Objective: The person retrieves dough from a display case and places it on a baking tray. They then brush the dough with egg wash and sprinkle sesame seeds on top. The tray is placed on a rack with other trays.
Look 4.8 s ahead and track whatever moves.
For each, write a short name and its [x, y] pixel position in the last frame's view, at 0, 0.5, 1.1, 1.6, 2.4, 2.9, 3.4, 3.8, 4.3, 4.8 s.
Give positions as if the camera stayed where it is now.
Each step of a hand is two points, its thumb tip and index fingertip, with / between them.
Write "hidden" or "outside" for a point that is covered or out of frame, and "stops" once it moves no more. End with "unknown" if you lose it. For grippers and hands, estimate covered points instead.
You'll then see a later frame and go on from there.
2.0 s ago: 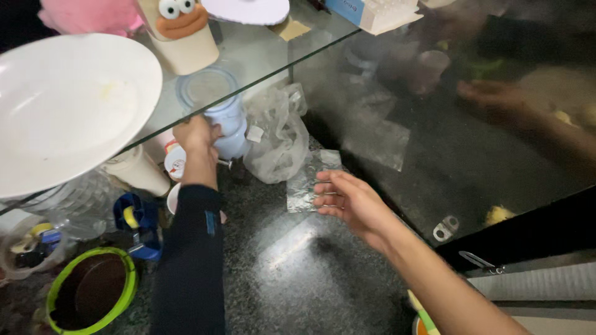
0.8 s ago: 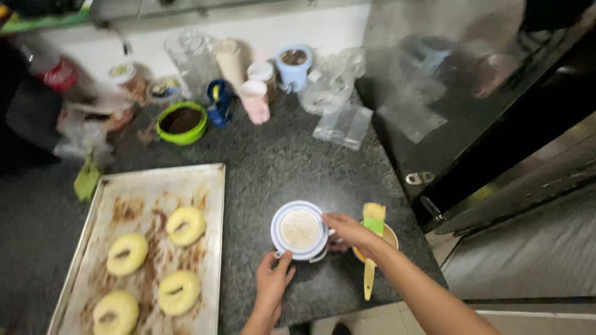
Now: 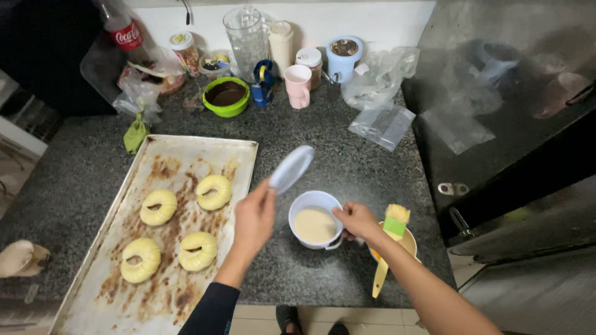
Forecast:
light blue tub of sesame seeds: [316, 221] [378, 167] [344, 182] [252, 202] [149, 241] [168, 229] [167, 231] [149, 235] [138, 242] [142, 234]
round light blue lid: [292, 169] [319, 199] [338, 200] [354, 201] stops
left hand: [271, 194]/[271, 181] [306, 203]/[308, 204] [282, 217]/[286, 223] [194, 216]/[199, 222] [137, 246]/[141, 243] [98, 212]/[104, 206] [100, 208]/[108, 202] [95, 219]/[104, 212] [131, 251]/[136, 250] [88, 194]/[95, 189]
right hand: [334, 208]/[341, 217] [404, 176]/[409, 185] [370, 176]/[382, 188] [274, 191]/[287, 199] [169, 231]/[180, 241] [189, 223]/[197, 235] [189, 224]/[196, 237] [171, 228]/[179, 240] [156, 235]/[167, 245] [164, 226]/[174, 239]

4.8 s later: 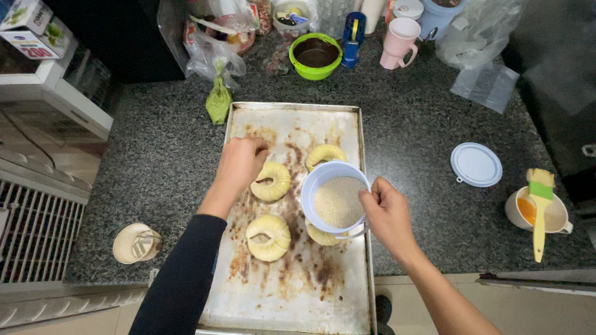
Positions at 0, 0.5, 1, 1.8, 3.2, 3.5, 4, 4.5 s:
light blue tub of sesame seeds: [335, 197] [352, 201] [337, 241] [334, 248] [310, 266] [326, 253] [336, 249] [344, 248]
left hand: [265, 152]/[267, 146] [260, 157]/[264, 153] [324, 255]/[323, 257] [251, 245]/[252, 237] [304, 279]/[304, 280] [274, 248]/[278, 239] [241, 225]/[245, 219] [249, 230]/[252, 221]
right hand: [362, 191]/[376, 205] [380, 198]/[394, 213] [360, 232]/[375, 243] [362, 238]/[375, 253] [332, 260]/[348, 273] [356, 252]/[368, 266] [365, 246]/[379, 263] [375, 245]/[387, 263]

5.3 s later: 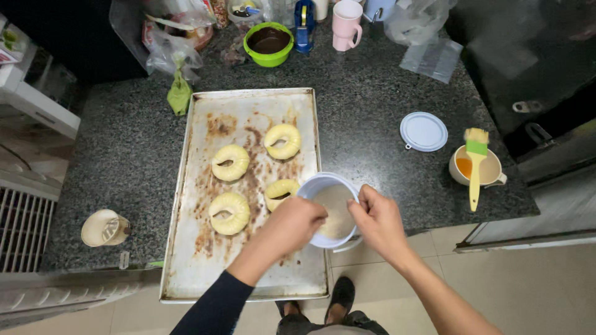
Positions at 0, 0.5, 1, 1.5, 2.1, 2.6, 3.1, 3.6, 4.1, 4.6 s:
light blue tub of sesame seeds: [330, 209] [351, 195] [354, 197] [353, 200] [336, 208] [351, 196] [351, 196] [332, 198] [337, 199] [345, 178]
left hand: [322, 222]/[321, 221] [276, 197]/[277, 191] [275, 195]/[280, 190] [279, 180]/[282, 178] [331, 221]/[331, 221] [273, 181]/[278, 176] [270, 180]/[275, 174] [326, 220]/[326, 212] [330, 219]/[333, 218] [278, 145]/[281, 140]
right hand: [351, 201]/[366, 211] [375, 189]/[388, 202] [379, 192]/[393, 205] [378, 194]/[393, 207] [358, 201]/[374, 211] [376, 192]/[390, 203] [376, 190]/[391, 202] [354, 191]/[369, 200] [358, 191]/[374, 199] [371, 174]/[383, 185]

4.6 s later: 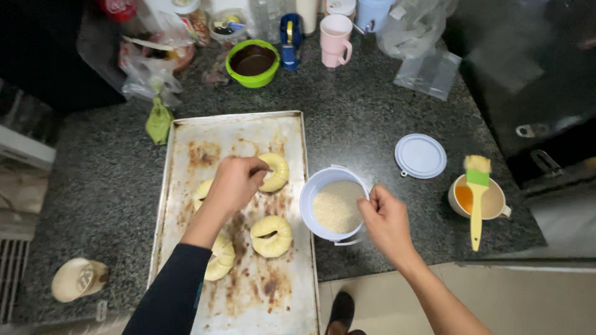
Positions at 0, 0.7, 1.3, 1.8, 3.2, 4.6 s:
light blue tub of sesame seeds: [334, 204] [330, 198] [321, 193] [311, 196] [332, 191] [394, 126]
left hand: [263, 171]/[266, 165] [262, 151]/[267, 148] [302, 193]/[307, 188] [305, 203]/[309, 200] [262, 147]/[269, 143] [282, 159]/[290, 159]
right hand: [361, 199]/[373, 211] [356, 195]/[370, 208] [344, 191]/[357, 202] [334, 193]/[348, 204] [359, 189]/[371, 203] [400, 141]/[396, 144]

